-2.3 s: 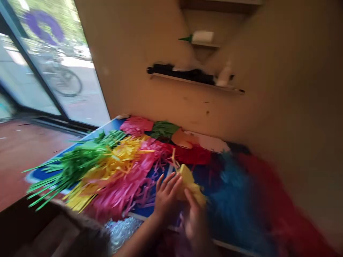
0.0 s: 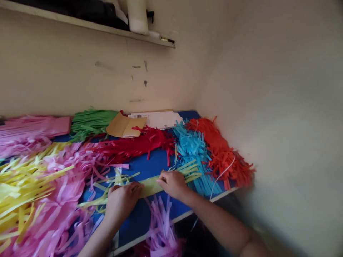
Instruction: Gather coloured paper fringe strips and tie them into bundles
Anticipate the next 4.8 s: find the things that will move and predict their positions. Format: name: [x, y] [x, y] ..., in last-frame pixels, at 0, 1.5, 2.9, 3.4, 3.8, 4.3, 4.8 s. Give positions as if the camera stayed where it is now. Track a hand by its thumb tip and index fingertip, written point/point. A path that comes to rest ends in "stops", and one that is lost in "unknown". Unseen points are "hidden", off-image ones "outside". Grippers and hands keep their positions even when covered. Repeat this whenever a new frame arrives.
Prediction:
yellow paper fringe sheet: [150, 186] [148, 183] [149, 179] [148, 179] [149, 178] [148, 179] [149, 181]
left hand: [139, 184]/[137, 190] [143, 195]/[143, 190] [138, 184]/[142, 186] [142, 181]/[143, 182] [142, 180]/[143, 179] [140, 180]/[142, 183] [134, 187]/[139, 188]
right hand: [159, 179]/[159, 182] [161, 184]/[159, 182] [155, 184]/[157, 182] [152, 183]/[152, 177] [157, 174]/[155, 173] [152, 177]/[153, 178] [159, 179]/[159, 181]

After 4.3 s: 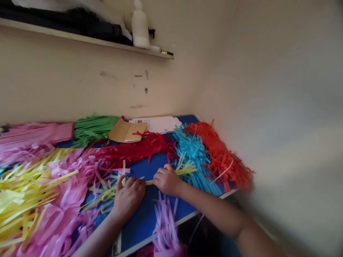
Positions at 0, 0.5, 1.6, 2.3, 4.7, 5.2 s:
yellow paper fringe sheet: [150, 183] [151, 185] [150, 182] [150, 184] [134, 237] [145, 245]
left hand: [142, 184]/[144, 187] [137, 191]/[140, 192] [144, 186]/[146, 187] [140, 187]/[138, 189] [130, 228]/[131, 220] [147, 231]/[146, 226]
right hand: [154, 181]/[155, 182] [160, 183]/[161, 184] [156, 180]/[158, 182] [160, 181]/[161, 181] [173, 164]/[170, 166] [148, 222]/[151, 217]

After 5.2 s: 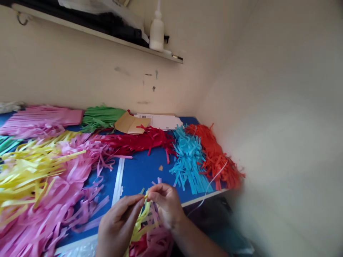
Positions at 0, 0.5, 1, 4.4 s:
yellow paper fringe sheet: [141, 214] [142, 216] [142, 212] [138, 223]
white string: [210, 183] [210, 183] [210, 183] [161, 188]
left hand: [144, 204]/[143, 201] [145, 208]/[143, 204] [147, 209]/[145, 207] [133, 220]/[134, 215]
right hand: [146, 196]/[148, 195] [146, 206]/[148, 199] [153, 203]/[155, 205] [172, 183]/[169, 186]

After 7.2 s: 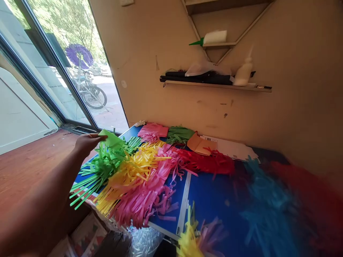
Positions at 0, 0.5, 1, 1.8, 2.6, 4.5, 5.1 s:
light green paper fringe sheet: hidden [142, 153] [137, 149] [226, 187] [227, 186] [179, 182] [198, 180]

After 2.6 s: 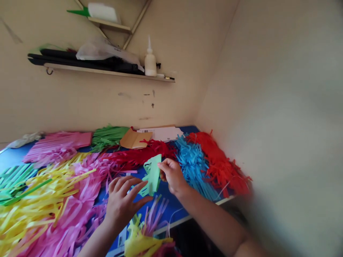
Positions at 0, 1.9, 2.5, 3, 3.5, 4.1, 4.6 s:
light green paper fringe sheet: [153, 173] [98, 201] [127, 183] [169, 176] [168, 170] [157, 173] [152, 191]
left hand: [150, 192]/[146, 183] [67, 213]/[75, 190] [107, 200]/[115, 182] [153, 182]/[162, 175] [147, 172]/[153, 163] [165, 185]/[169, 184] [110, 213]/[114, 212]
right hand: [158, 163]/[162, 168] outside/[76, 226] [115, 190]/[116, 194] [205, 169]/[204, 161] [179, 174]/[172, 169] [166, 174]/[162, 173] [156, 196]/[153, 194]

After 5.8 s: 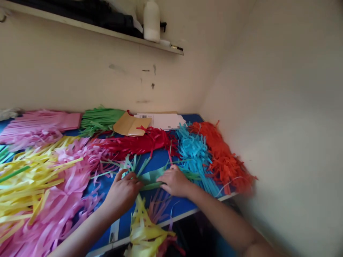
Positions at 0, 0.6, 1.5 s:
left hand: [135, 186]/[138, 191] [142, 181]/[139, 188] [146, 189]/[149, 187]
right hand: [160, 188]/[156, 184] [155, 177]/[158, 177] [158, 188]/[154, 183]

